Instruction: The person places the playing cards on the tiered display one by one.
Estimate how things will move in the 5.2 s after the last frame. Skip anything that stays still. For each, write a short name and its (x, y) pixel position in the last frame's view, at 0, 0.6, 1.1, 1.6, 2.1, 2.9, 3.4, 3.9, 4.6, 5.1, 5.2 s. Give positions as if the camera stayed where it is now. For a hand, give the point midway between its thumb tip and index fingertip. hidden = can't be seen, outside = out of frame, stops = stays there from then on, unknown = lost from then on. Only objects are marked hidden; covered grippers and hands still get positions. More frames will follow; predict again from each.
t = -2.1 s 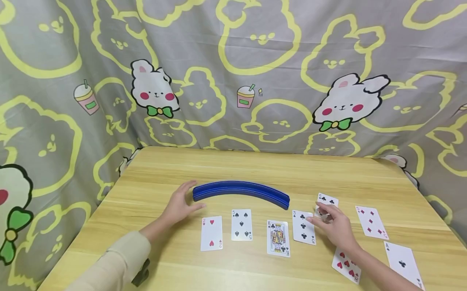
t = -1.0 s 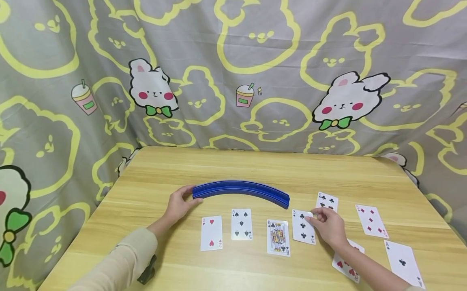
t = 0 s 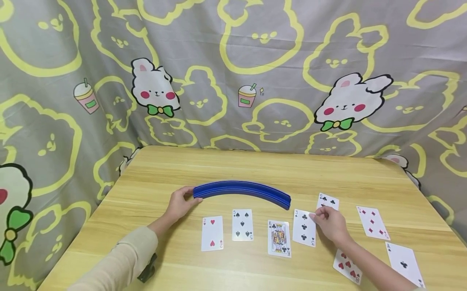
three of clubs card: (304, 228) (306, 221) (300, 213) (289, 206) (275, 199) (249, 194) (237, 193) (228, 188) (213, 179) (207, 179) (207, 179)
right hand: (316, 219) (319, 212) (314, 204) (303, 199) (287, 193) (260, 187) (246, 186) (235, 180) (219, 173) (212, 172) (211, 172)

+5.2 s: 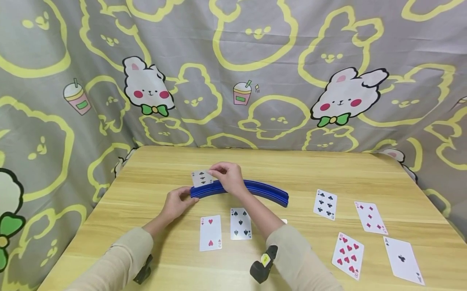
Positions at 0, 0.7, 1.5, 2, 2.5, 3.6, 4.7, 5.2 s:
right hand: (208, 172) (207, 172) (206, 172) (211, 171) (221, 179) (216, 213) (215, 222) (216, 223)

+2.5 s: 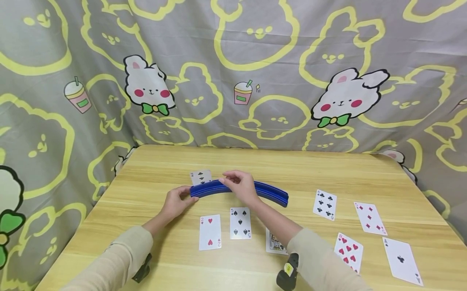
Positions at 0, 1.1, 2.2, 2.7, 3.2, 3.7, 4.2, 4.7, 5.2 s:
two of hearts card: (210, 232) (210, 232) (210, 232) (209, 232) (208, 233) (212, 216) (212, 199) (208, 190) (205, 184)
right hand: (221, 178) (216, 213) (215, 221) (216, 223) (215, 220) (220, 205) (221, 191) (216, 182) (213, 179)

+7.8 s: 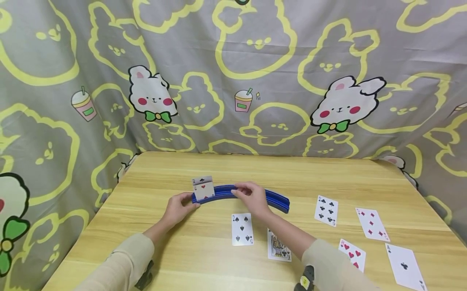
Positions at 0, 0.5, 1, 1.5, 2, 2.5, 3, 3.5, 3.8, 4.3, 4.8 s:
five of spades card: (242, 229) (242, 229) (242, 229) (242, 229) (242, 229) (241, 227) (244, 225) (241, 219) (240, 204) (234, 184) (230, 177)
right hand: (233, 191) (245, 206) (248, 213) (247, 217) (246, 219) (247, 220) (251, 213) (251, 208) (251, 195) (244, 176) (237, 170)

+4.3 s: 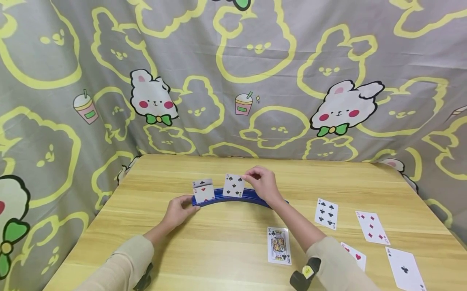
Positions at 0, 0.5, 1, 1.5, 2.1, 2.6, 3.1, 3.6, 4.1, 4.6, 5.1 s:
five of spades card: (234, 186) (231, 179) (227, 180) stops
right hand: (244, 178) (237, 172) (231, 174) (229, 175) (232, 175) (231, 176) (233, 175) (244, 176) (262, 197) (284, 216) (289, 228)

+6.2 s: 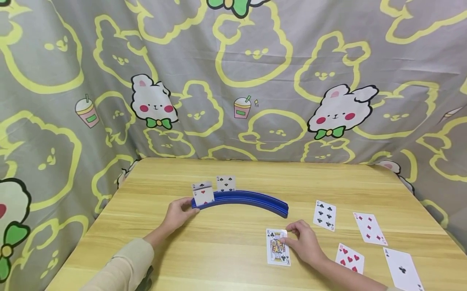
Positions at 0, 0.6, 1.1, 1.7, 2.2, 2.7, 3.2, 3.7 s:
king of clubs card: (278, 247) (278, 246) (278, 243) (274, 229) (266, 217) (254, 208) (243, 199) (233, 192)
right hand: (284, 238) (288, 235) (289, 231) (286, 218) (278, 207) (266, 200) (254, 191) (243, 184)

